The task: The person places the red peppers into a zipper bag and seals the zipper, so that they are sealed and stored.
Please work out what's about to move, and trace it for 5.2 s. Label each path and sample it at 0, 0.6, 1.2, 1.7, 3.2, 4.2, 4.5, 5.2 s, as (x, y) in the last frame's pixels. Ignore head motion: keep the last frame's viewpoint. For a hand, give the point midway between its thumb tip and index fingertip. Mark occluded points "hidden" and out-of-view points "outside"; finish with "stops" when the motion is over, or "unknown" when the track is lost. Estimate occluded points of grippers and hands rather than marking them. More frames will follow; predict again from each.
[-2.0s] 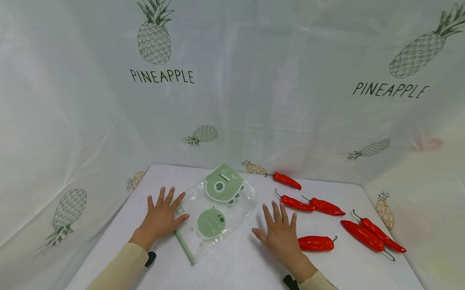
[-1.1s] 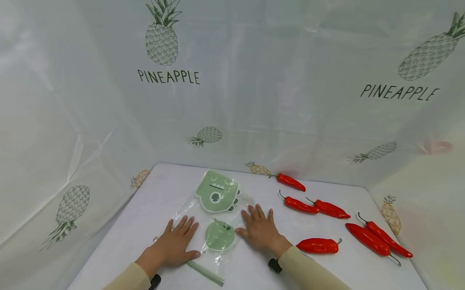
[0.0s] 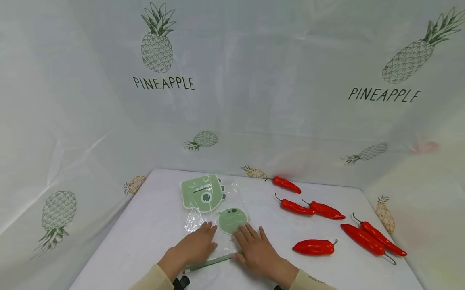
clear zipper bag with green dinosaur print: (211, 216) (211, 219) (207, 221) (205, 228) (199, 233) stops
left hand: (214, 241) (195, 240) (196, 254) (212, 264) (243, 237) (243, 231) (240, 232) (240, 228)
right hand: (233, 249) (242, 265) (247, 252) (246, 240) (279, 221) (316, 240) (316, 246) (312, 244)

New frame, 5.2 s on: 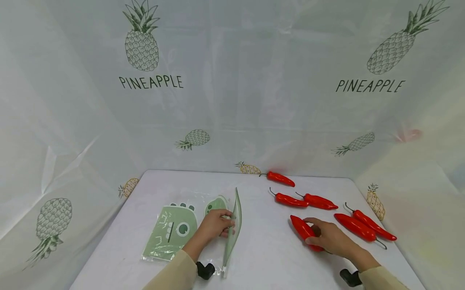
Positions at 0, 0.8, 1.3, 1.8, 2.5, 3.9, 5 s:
clear zipper bag with green dinosaur print: (193, 232) (192, 231) (191, 230) (191, 229) (193, 229) (202, 225) (209, 225)
red pepper: (306, 233) (301, 223) (296, 220) (291, 219) (277, 221) (243, 217) (245, 213)
right hand: (307, 236) (304, 221) (300, 217) (295, 216) (280, 217) (244, 213) (246, 209)

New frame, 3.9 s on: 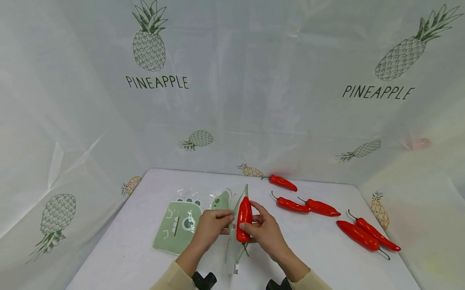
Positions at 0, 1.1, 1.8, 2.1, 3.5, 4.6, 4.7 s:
clear zipper bag with green dinosaur print: (203, 226) (209, 227) (213, 224) (213, 224) (215, 226) stops
red pepper: (244, 221) (246, 217) (244, 220) (244, 218) (228, 226) stops
right hand: (245, 216) (247, 212) (244, 215) (244, 215) (271, 205) (291, 196) (291, 197)

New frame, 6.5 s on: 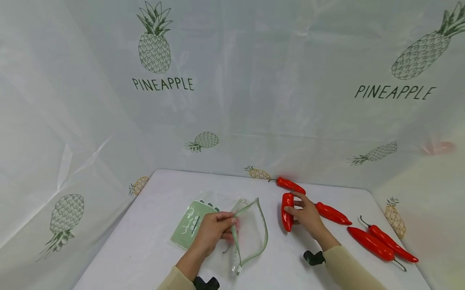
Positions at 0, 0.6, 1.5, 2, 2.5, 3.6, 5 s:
red pepper: (232, 229) (233, 228) (233, 228) (231, 228) (232, 230) (228, 234) (228, 237)
red pepper: (288, 212) (284, 216) (257, 235) (250, 236) (248, 229) (246, 234) (237, 236)
right hand: (290, 203) (287, 207) (257, 223) (249, 227) (247, 219) (246, 225) (270, 210)

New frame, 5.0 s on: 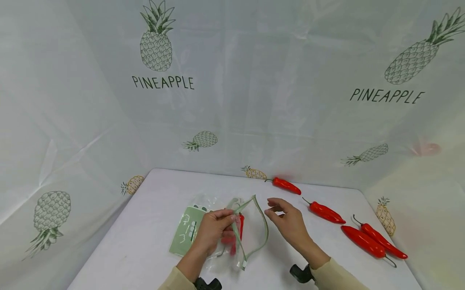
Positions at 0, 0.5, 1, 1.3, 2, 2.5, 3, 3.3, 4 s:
red pepper: (325, 213) (325, 213) (325, 213) (325, 213) (323, 212) (321, 218) (314, 215) (309, 215) (294, 219)
right hand: (268, 209) (293, 204) (316, 200) (323, 201) (325, 207) (321, 209) (316, 206) (311, 205) (296, 209)

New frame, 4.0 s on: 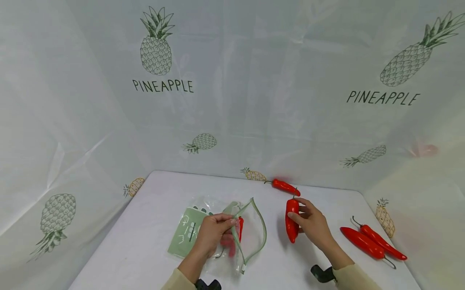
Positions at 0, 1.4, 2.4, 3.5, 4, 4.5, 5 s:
red pepper: (292, 220) (254, 237) (248, 231) stops
right hand: (294, 210) (250, 226) (246, 224) (249, 221) (253, 217) (280, 208) (309, 210)

